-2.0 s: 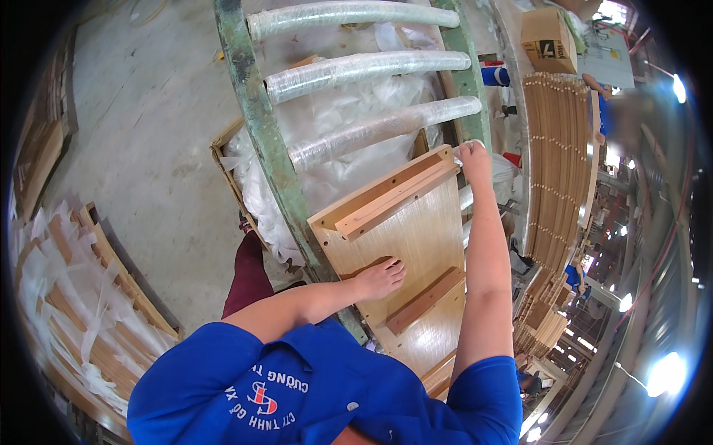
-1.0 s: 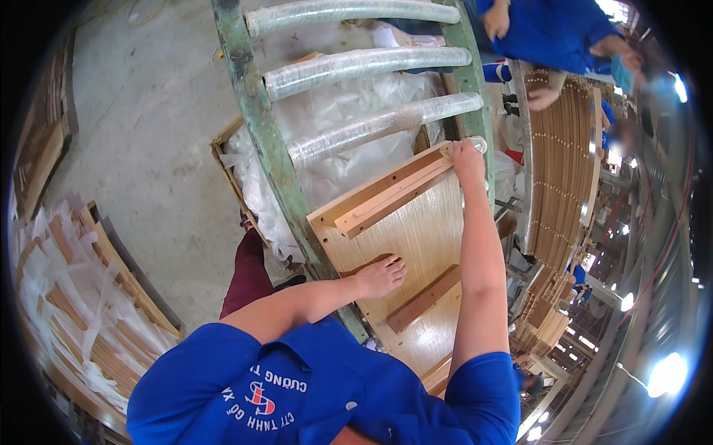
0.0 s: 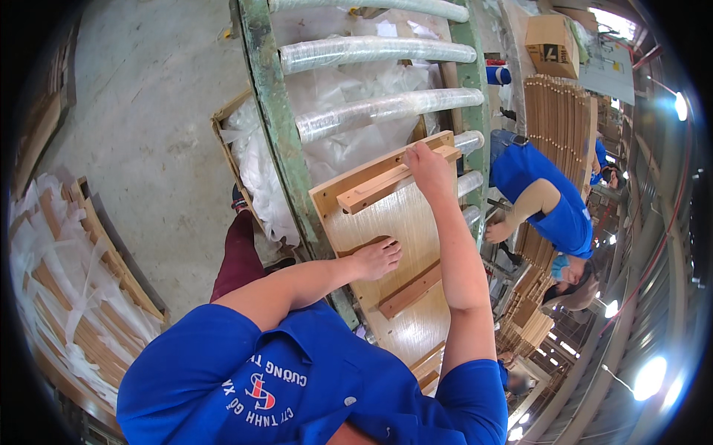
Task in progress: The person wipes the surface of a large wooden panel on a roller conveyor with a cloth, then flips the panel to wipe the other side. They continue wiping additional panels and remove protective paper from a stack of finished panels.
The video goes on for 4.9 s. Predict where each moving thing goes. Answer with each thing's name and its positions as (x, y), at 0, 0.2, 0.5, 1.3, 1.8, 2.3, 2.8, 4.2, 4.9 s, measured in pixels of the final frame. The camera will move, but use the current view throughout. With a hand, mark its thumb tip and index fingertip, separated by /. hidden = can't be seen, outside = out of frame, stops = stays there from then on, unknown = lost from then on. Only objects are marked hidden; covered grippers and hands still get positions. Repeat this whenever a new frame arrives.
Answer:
small folded pinkish cloth: (407, 157) (405, 158) (398, 162) (332, 191) (332, 187) (382, 246) (382, 311) (324, 325) (320, 331)
left hand: (390, 267)/(397, 259) (389, 268)/(397, 258) (388, 267)/(397, 259) (391, 267)/(398, 259) (393, 266)/(404, 257) (383, 260)/(393, 250) (371, 284)/(381, 272) (308, 330)/(296, 326) (300, 335)/(287, 328)
right hand: (410, 151)/(419, 157) (408, 151)/(417, 157) (402, 154)/(410, 161) (334, 186)/(348, 187) (333, 182)/(344, 183) (399, 239)/(383, 239) (386, 316)/(387, 305) (321, 334)/(332, 323) (317, 341)/(320, 334)

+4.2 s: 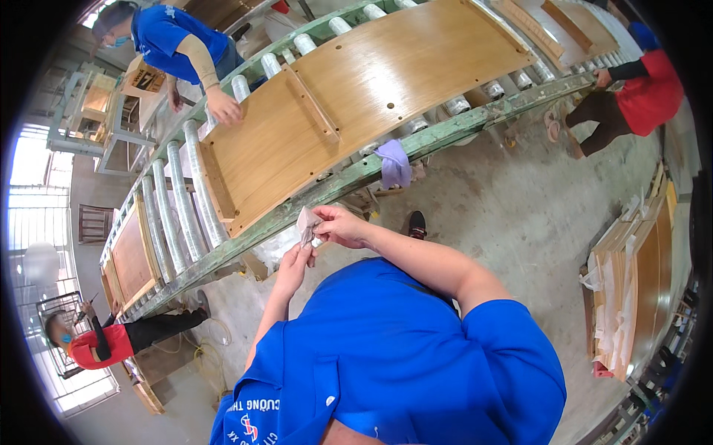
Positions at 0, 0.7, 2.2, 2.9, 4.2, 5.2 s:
small folded pinkish cloth: (308, 226) (314, 231) (323, 183) (333, 152) (330, 160) (250, 217)
left hand: (306, 245)/(316, 251) (316, 251)/(316, 260) (336, 193)/(329, 191) (340, 170)/(339, 172) (335, 168)/(348, 170) (276, 316)/(281, 321)
right hand: (317, 230)/(307, 218) (319, 236)/(313, 232) (340, 191)/(325, 184) (345, 158)/(325, 157) (334, 158)/(316, 164) (248, 215)/(248, 213)

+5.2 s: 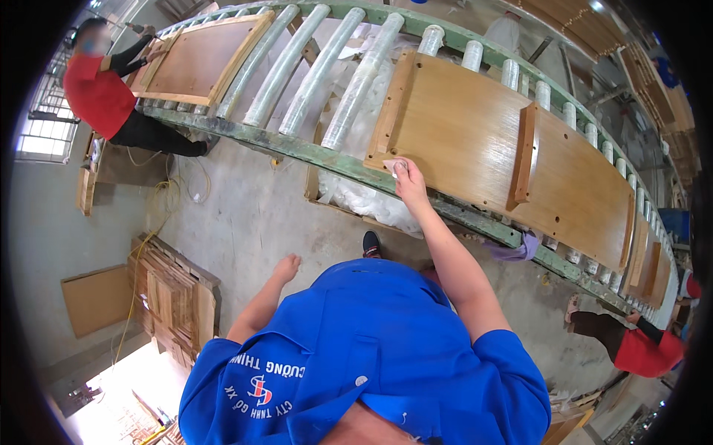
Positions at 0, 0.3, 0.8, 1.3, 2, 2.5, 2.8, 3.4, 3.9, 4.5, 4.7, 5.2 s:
small folded pinkish cloth: (394, 167) (379, 163) (389, 166) (393, 169) (445, 187) (489, 206) (490, 206) (523, 220) (554, 237) (562, 241) (573, 246) (593, 258)
left hand: (305, 254)/(302, 260) (299, 259)/(300, 268) (301, 252)/(302, 260) (301, 248)/(301, 256) (314, 237)/(312, 246) (332, 234)/(328, 241) (334, 235)/(330, 243) (358, 237)/(352, 246) (377, 235)/(370, 242) (396, 236)/(388, 243) (407, 239)/(398, 246) (428, 248)/(418, 254)
right hand: (397, 165)/(393, 160) (379, 160)/(382, 155) (392, 165)/(396, 159) (397, 168)/(400, 163) (449, 186)/(451, 183) (493, 206)/(495, 202) (492, 207)/(494, 203) (528, 220)/(529, 216) (558, 236)/(557, 235) (566, 240)/(565, 239) (577, 245)/(575, 244) (596, 258)/(595, 256)

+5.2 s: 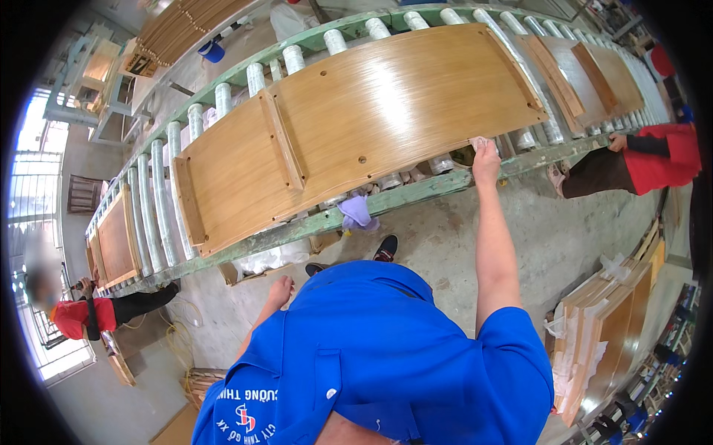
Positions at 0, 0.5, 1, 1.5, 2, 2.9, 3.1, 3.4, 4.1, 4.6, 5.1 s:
small folded pinkish cloth: (478, 144) (479, 141) (518, 127) (541, 122) (547, 120) (530, 318) (521, 375) (537, 386) (519, 424) (549, 414) (586, 389)
left hand: (291, 274)/(293, 282) (298, 267)/(298, 275) (292, 270)/(292, 278) (289, 271)/(288, 280) (285, 270)/(285, 278) (334, 269)/(330, 272) (364, 268)/(357, 271) (416, 276)/(408, 273) (528, 319)/(522, 312) (589, 318)/(584, 317) (594, 315)/(590, 311)
right hand: (480, 140)/(481, 138) (486, 138)/(487, 138) (524, 125)/(525, 127) (545, 120)/(546, 124) (550, 118)/(550, 123) (533, 322)/(532, 312) (523, 376)/(525, 369) (536, 389)/(537, 387) (518, 427)/(526, 422) (547, 417)/(554, 412) (588, 390)/(592, 385)

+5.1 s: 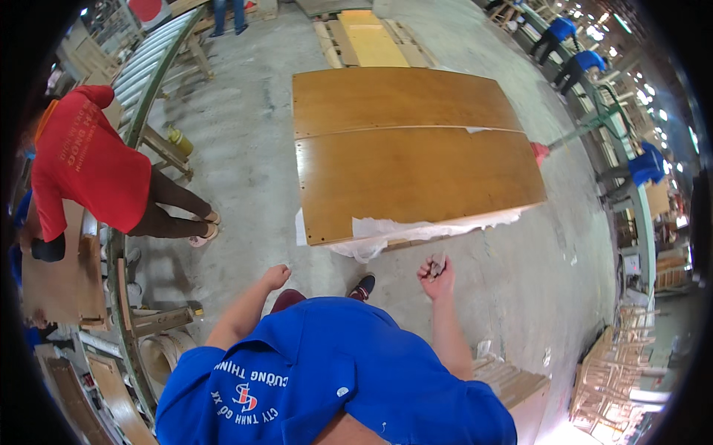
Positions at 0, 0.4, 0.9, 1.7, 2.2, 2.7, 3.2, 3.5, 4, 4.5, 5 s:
small folded pinkish cloth: (437, 266) (372, 182) (329, 227) (447, 253) (435, 245) (419, 240) (416, 208) (398, 182) (336, 132) (308, 110) (311, 110)
flat glossy brown wooden panel: (426, 178) (426, 178) (426, 178) (421, 179) (423, 189) (418, 166) (408, 157) stops
left hand: (291, 269)/(288, 272) (246, 279)/(246, 286) (241, 233)/(243, 238) (299, 207)/(298, 220) (298, 209)/(305, 222) (292, 158)/(294, 171) (291, 187)/(287, 190) (288, 258)/(287, 265) (283, 285)/(286, 293) (281, 306)/(286, 311) (281, 302)/(288, 306)
right hand: (447, 255)/(434, 253) (379, 178)/(368, 178) (335, 222)/(321, 224) (450, 247)/(442, 245) (440, 238)/(431, 235) (424, 238)/(415, 236) (418, 209)/(414, 209) (399, 187)/(398, 186) (339, 129)/(334, 131) (309, 104)/(312, 104) (310, 104)/(314, 106)

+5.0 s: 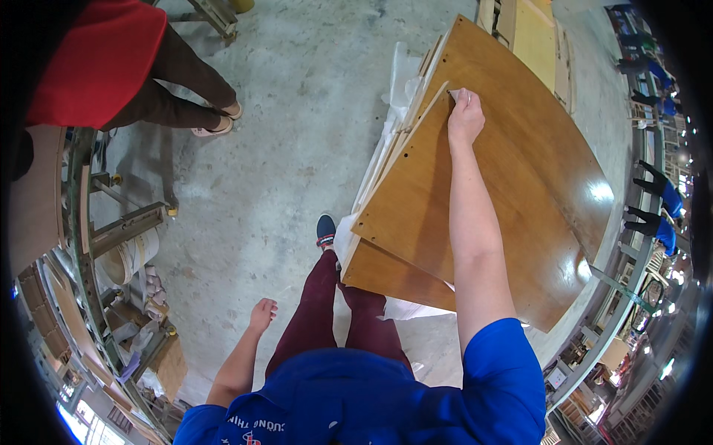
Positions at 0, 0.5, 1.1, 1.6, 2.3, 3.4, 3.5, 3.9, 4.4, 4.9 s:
small folded pinkish cloth: (457, 96) (444, 115) (413, 156) (408, 163) (370, 217) (379, 225) (382, 225) (397, 234) (436, 260) (457, 274)
left hand: (271, 298)/(277, 302) (280, 303)/(286, 307) (293, 323)/(299, 326) (298, 336)/(304, 337) (307, 340)/(313, 340) (346, 364)/(351, 363) (347, 364)/(353, 363) (346, 368)/(351, 367) (351, 364)/(355, 363) (354, 360)/(358, 360)
right hand: (464, 89)/(464, 92) (450, 109)/(448, 110) (420, 151)/(420, 149) (414, 158)/(414, 155) (373, 213)/(375, 208) (378, 224)/(382, 216) (380, 224)/(385, 215) (396, 233)/(400, 224) (437, 260)/(440, 253) (460, 273)/(462, 270)

